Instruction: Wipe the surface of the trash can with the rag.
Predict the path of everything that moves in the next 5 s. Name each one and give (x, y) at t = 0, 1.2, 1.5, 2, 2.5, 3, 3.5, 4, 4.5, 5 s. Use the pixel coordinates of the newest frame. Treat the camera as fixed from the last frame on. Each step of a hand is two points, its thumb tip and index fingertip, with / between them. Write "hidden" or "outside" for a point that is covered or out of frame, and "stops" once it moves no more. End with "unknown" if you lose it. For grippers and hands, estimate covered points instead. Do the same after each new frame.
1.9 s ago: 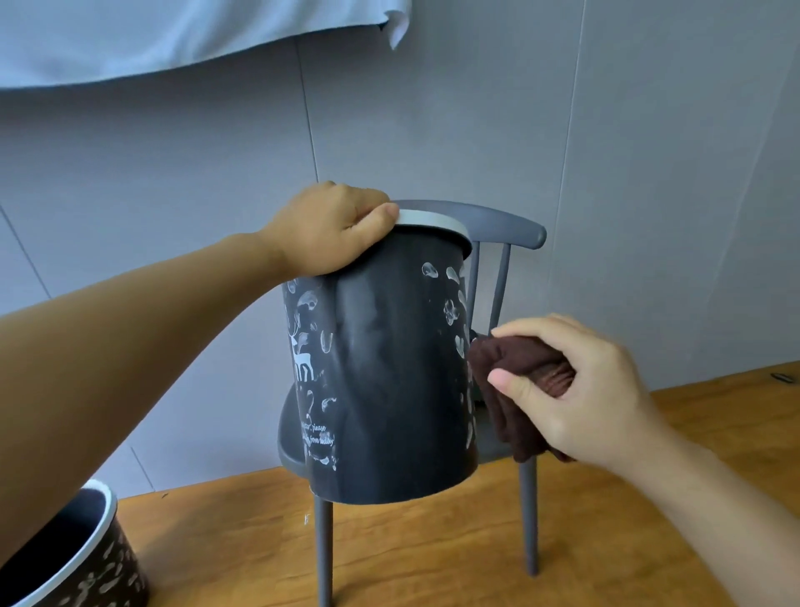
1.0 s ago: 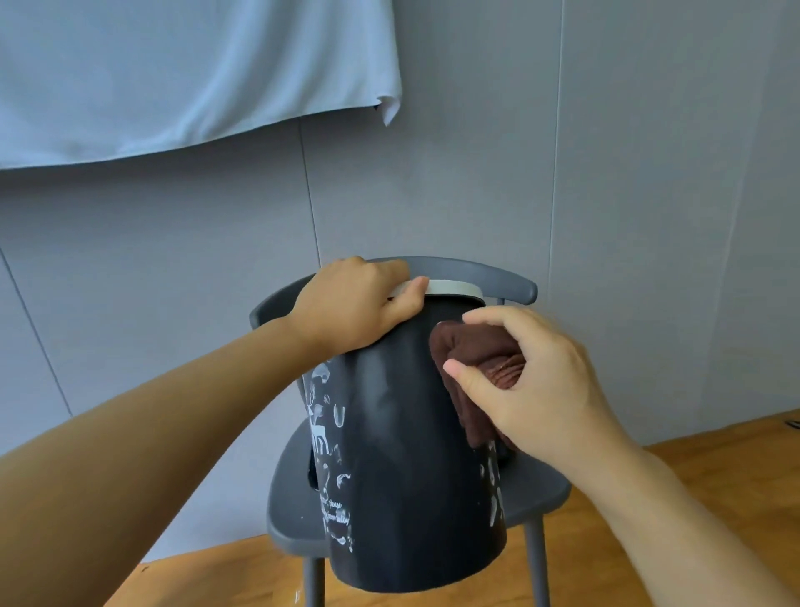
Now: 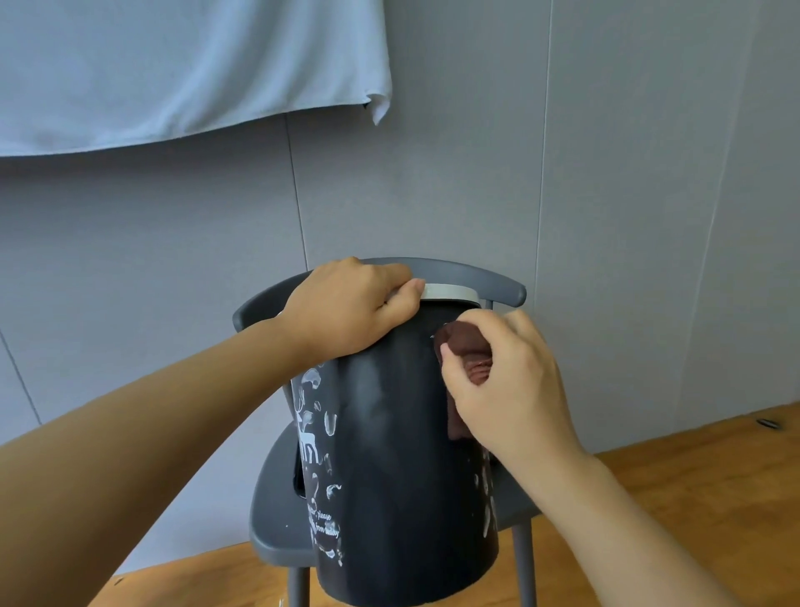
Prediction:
brown rag: (465, 365) (488, 370) (429, 399) (417, 398) (498, 399) (436, 359) (430, 355) (431, 389) (461, 378) (437, 363)
left hand: (416, 280)/(379, 304) (402, 280)/(364, 310) (400, 280)/(362, 309) (401, 279)/(365, 308) (393, 272)/(358, 304) (391, 271)/(357, 304) (391, 275)/(355, 304) (383, 273)/(348, 306) (379, 272)/(346, 303) (401, 269)/(361, 306)
right hand: (443, 352)/(456, 322) (462, 361)/(474, 329) (408, 402)/(414, 369) (403, 402)/(408, 363) (479, 353)/(470, 360) (407, 389)/(425, 336) (407, 376)/(436, 321) (421, 420)/(417, 378) (439, 390)/(441, 367) (419, 376)/(437, 319)

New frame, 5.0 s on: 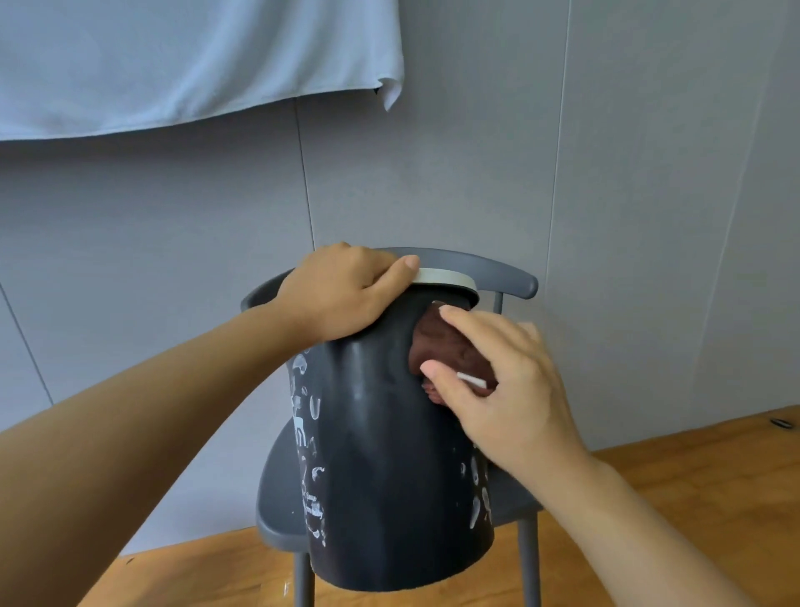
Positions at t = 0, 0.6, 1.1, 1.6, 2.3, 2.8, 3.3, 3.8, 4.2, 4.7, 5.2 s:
black trash can with white rim: (391, 432) (387, 440) (387, 438) (389, 436) (382, 420) (379, 415) (380, 413) (383, 412) (380, 410) (375, 411) (374, 408)
brown rag: (448, 353) (466, 350) (474, 354) (471, 379) (454, 460) (445, 496) (452, 464) (437, 422) (478, 509) (484, 563) (502, 531)
left hand: (413, 257)/(371, 294) (405, 267)/(359, 298) (400, 267)/(358, 296) (421, 273)/(401, 288) (421, 263)/(369, 279) (416, 260)/(365, 277) (417, 261)/(365, 277) (422, 261)/(368, 277) (413, 261)/(360, 277) (405, 263)/(350, 278) (400, 262)/(347, 279)
right hand: (429, 366)/(448, 309) (444, 369)/(459, 314) (455, 375)/(465, 317) (449, 407)/(460, 343) (441, 491)/(426, 432) (434, 531)/(414, 476) (432, 489)/(429, 436) (416, 446)/(421, 390) (463, 548)/(455, 497) (476, 596)/(453, 546) (480, 546)/(467, 504)

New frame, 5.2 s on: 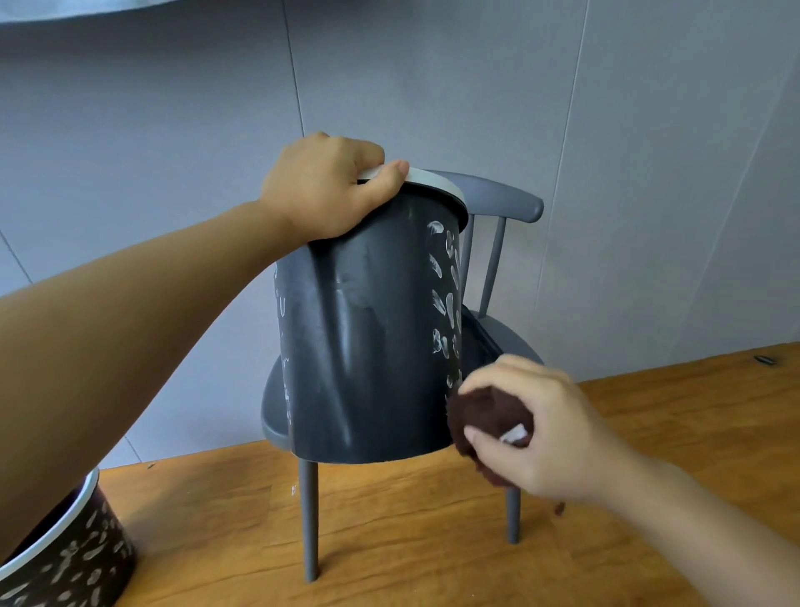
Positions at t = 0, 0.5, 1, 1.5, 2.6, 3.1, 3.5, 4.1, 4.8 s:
black trash can with white rim: (370, 317) (369, 320) (369, 330) (386, 336) (410, 335) (408, 336) (405, 332) (404, 330) (399, 324)
brown rag: (490, 424) (505, 419) (509, 348) (506, 272) (482, 266) (477, 267) (480, 283) (481, 270) (464, 369)
left hand: (398, 164)/(341, 181) (397, 164)/(343, 183) (392, 167)/(370, 191) (441, 174)/(371, 193) (455, 171)/(391, 196) (454, 168)/(389, 192) (445, 165)/(380, 189) (444, 175)/(376, 191) (438, 174)/(370, 190)
right hand: (468, 436)/(458, 402) (481, 427)/(475, 393) (501, 310)/(486, 291) (484, 263)/(489, 232) (459, 282)/(458, 244) (449, 273)/(473, 239) (455, 296)/(458, 268) (457, 275)/(462, 253) (437, 380)/(442, 368)

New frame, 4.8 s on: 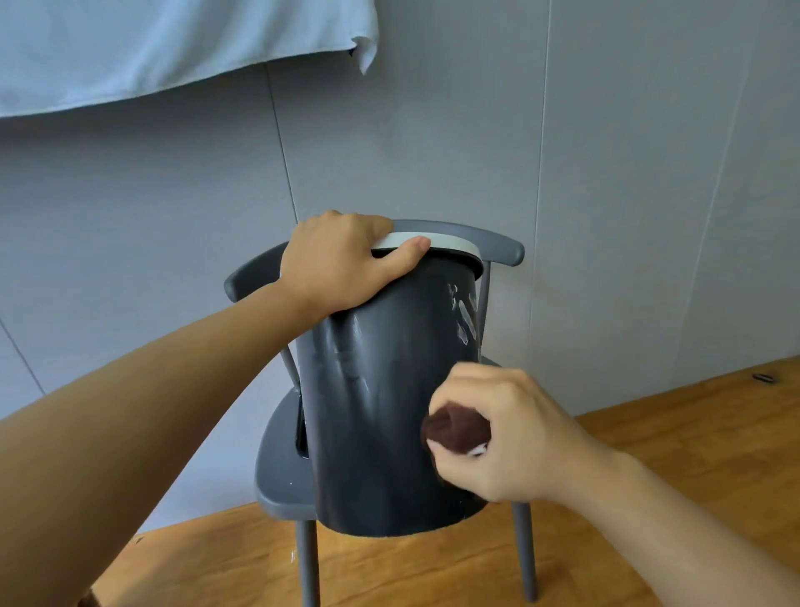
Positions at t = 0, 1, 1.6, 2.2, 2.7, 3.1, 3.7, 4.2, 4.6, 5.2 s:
brown rag: (456, 429) (484, 476) (457, 452) (467, 428) (509, 460) (517, 533) (518, 397) (488, 322) (426, 321) (438, 322)
right hand: (431, 443)/(435, 429) (455, 484)/(460, 459) (432, 460)/(436, 439) (439, 423)/(446, 402) (479, 450)/(487, 441) (488, 523)/(498, 513) (492, 371)/(498, 366) (458, 305)/(469, 285) (410, 330)/(423, 304) (421, 325)/(422, 302)

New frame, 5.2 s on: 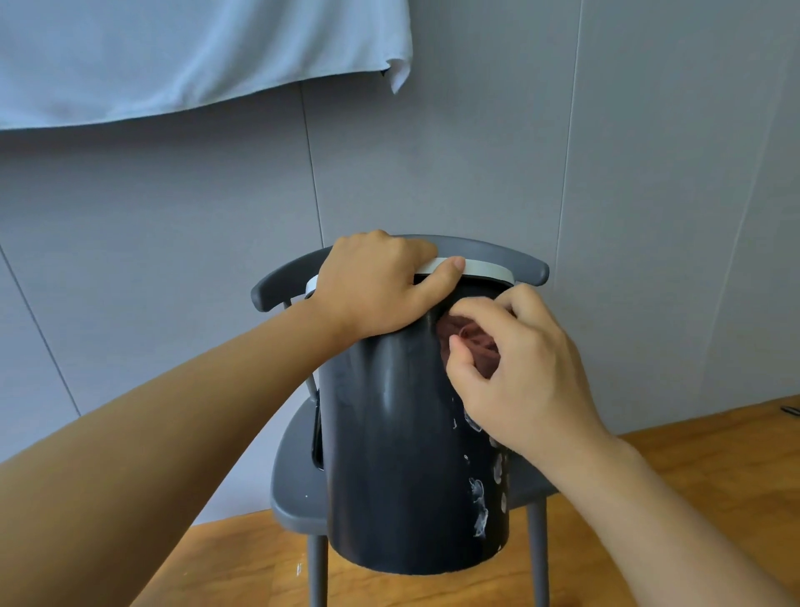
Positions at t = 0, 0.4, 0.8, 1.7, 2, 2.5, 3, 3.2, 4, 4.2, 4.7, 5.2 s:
black trash can with white rim: (411, 417) (414, 418) (418, 418) (416, 418) (414, 412) (408, 409) (408, 405) (413, 405) (402, 394) stops
brown rag: (470, 343) (488, 324) (478, 363) (471, 349) (475, 373) (477, 434) (476, 452) (482, 395) (500, 523) (487, 456) (493, 511) (498, 543)
left hand: (454, 256)/(396, 278) (458, 259)/(400, 280) (465, 257)/(408, 279) (462, 258)/(401, 278) (459, 256)/(398, 274) (444, 253)/(385, 274) (444, 252)/(386, 270) (453, 254)/(393, 271) (426, 248)/(369, 266) (435, 250)/(377, 267) stops
right hand: (453, 345)/(454, 322) (471, 317)/(473, 288) (465, 374)/(461, 336) (448, 346)/(450, 329) (453, 376)/(454, 356) (451, 440)/(451, 422) (452, 456)/(452, 436) (459, 399)/(459, 372) (475, 521)/(473, 503) (468, 453)/(466, 432) (469, 511)/(468, 491) (472, 545)/(470, 525)

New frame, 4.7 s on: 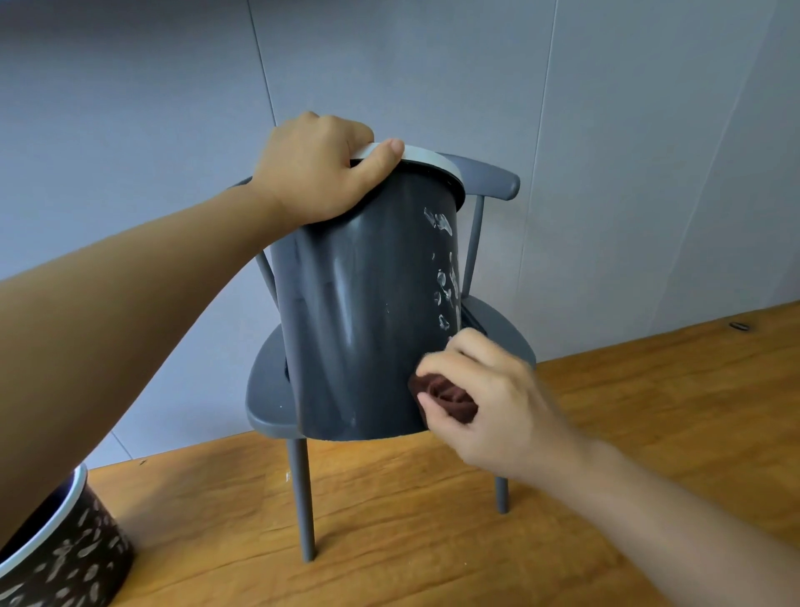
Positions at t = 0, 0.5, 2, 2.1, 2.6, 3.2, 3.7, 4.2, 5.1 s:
black trash can with white rim: (366, 295) (366, 298) (333, 295) (334, 297) (339, 301) (348, 319) (337, 322) (323, 317) (315, 317)
brown rag: (445, 398) (449, 424) (410, 430) (412, 448) (464, 374) (421, 227) (414, 223) (395, 221) (378, 226)
left hand: (393, 140)/(330, 161) (390, 141)/(328, 164) (333, 137)/(284, 165) (339, 140)/(288, 166) (350, 142)/(301, 168) (364, 146)/(317, 180) (346, 141)/(303, 178) (329, 142)/(286, 177) (312, 140)/(271, 178)
right hand: (423, 399)/(423, 382) (425, 427)/(424, 411) (388, 429)/(389, 411) (391, 454)/(391, 435) (442, 360)/(440, 351) (396, 226)/(413, 198) (396, 227)/(405, 180) (381, 231)/(384, 186) (353, 233)/(351, 204)

